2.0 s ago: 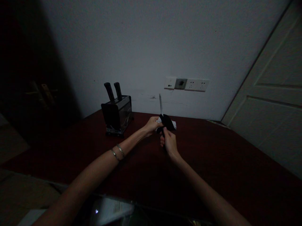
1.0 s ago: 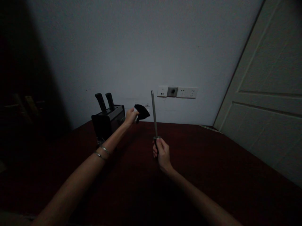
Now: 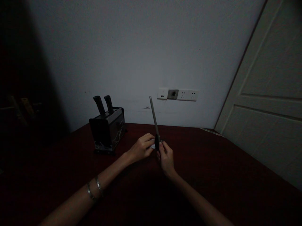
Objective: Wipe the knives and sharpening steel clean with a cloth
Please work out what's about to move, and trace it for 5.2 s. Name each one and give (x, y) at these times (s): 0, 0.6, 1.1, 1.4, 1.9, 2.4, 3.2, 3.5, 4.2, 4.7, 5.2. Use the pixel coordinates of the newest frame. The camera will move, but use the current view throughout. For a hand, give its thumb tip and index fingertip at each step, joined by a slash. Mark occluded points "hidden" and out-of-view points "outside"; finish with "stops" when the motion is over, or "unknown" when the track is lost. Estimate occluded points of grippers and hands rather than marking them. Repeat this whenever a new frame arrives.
sharpening steel with black handle: (157, 131) (164, 129) (161, 129) (161, 129) (161, 128) (162, 126) (158, 125) (159, 125) (165, 123) (160, 126) (161, 125)
black and white cloth: (156, 143) (147, 130) (156, 140) (157, 139) (156, 137) (152, 132) (157, 138) (155, 137) (152, 132) (155, 137) (153, 136)
left hand: (155, 146)/(160, 145) (145, 133)/(146, 132) (152, 143)/(157, 142) (159, 144)/(160, 145) (162, 140)/(159, 143) (159, 135)/(159, 135) (161, 140)/(162, 142) (160, 138)/(159, 142) (155, 129)/(153, 136) (161, 138)/(156, 143) (160, 138)/(157, 142)
right hand: (159, 144)/(157, 149) (166, 140)/(160, 144) (165, 141)/(159, 149) (165, 141)/(158, 151) (166, 139)/(161, 148) (165, 139)/(163, 145) (162, 140)/(159, 146) (162, 138)/(159, 145) (168, 137)/(160, 144) (164, 137)/(161, 147) (165, 136)/(163, 145)

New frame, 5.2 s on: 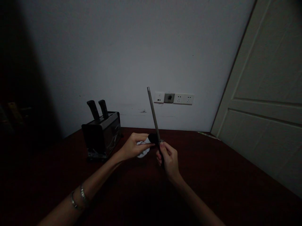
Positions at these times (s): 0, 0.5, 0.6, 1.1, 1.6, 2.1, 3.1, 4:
sharpening steel with black handle: (157, 131) (153, 131) (153, 131) (156, 132) (160, 131) (156, 133) (161, 132) (137, 120)
black and white cloth: (148, 144) (152, 145) (151, 145) (148, 145) (147, 141) (148, 145) (157, 180) (143, 183)
left hand: (155, 146)/(153, 149) (157, 148)/(159, 149) (156, 147)/(158, 149) (153, 145)/(149, 151) (150, 137)/(149, 144) (154, 144)/(152, 151) (156, 204)/(163, 177) (130, 161)/(141, 160)
right hand: (161, 143)/(159, 152) (157, 148)/(154, 151) (157, 147)/(154, 152) (159, 146)/(156, 155) (162, 144)/(155, 150) (159, 144)/(154, 152) (164, 143)/(157, 148) (138, 119)/(131, 126)

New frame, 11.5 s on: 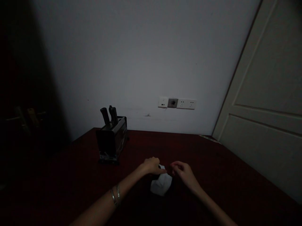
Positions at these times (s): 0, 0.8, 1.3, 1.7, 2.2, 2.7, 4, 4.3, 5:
black and white cloth: (161, 181) (153, 169) (149, 168) (155, 164) (163, 164) (242, 178) (258, 205) stops
left hand: (167, 174)/(159, 169) (149, 160)/(147, 161) (141, 159)/(141, 161) (142, 156)/(142, 157) (152, 157)/(152, 154) (221, 177)/(232, 178) (236, 201)/(237, 179) (138, 122)/(141, 111) (102, 121)/(111, 126)
right hand: (172, 165)/(170, 169) (164, 174)/(165, 169) (161, 172)/(163, 172) (176, 162)/(174, 160) (176, 171)/(173, 164) (255, 180)/(253, 180) (232, 172)/(228, 157) (157, 136)/(156, 127) (119, 123)/(122, 119)

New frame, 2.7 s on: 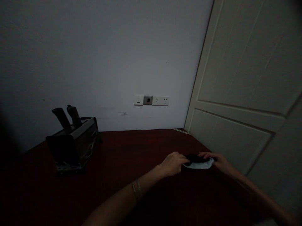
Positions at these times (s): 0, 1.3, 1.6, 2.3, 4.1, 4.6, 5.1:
sharpening steel with black handle: (71, 112) (71, 112) (71, 112) (71, 112) (172, 113) (182, 117) (182, 117)
black and white cloth: (198, 162) (211, 182) stops
black knife block with knives: (74, 145) (74, 145) (74, 145) (71, 146) (176, 136) (185, 138) (185, 140)
left hand: (182, 164)/(191, 164) (187, 184)/(190, 164) (90, 123)/(94, 110) (55, 126)/(71, 130) unknown
right hand: (206, 162)/(205, 162) (190, 158)/(189, 146) (122, 135)/(124, 126) (82, 125)/(88, 121) (178, 120)/(175, 121) (187, 123)/(185, 123) unknown

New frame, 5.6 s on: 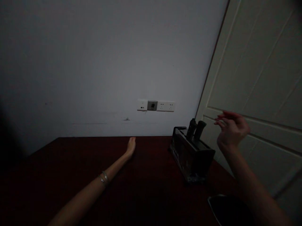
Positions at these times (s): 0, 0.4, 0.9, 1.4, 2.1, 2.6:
left hand: (135, 138)/(137, 138) (114, 150)/(115, 149) (114, 162)/(113, 157) (115, 164)/(115, 157) stops
right hand: (223, 120)/(223, 115) (147, 147)/(144, 143) (133, 165)/(135, 158) stops

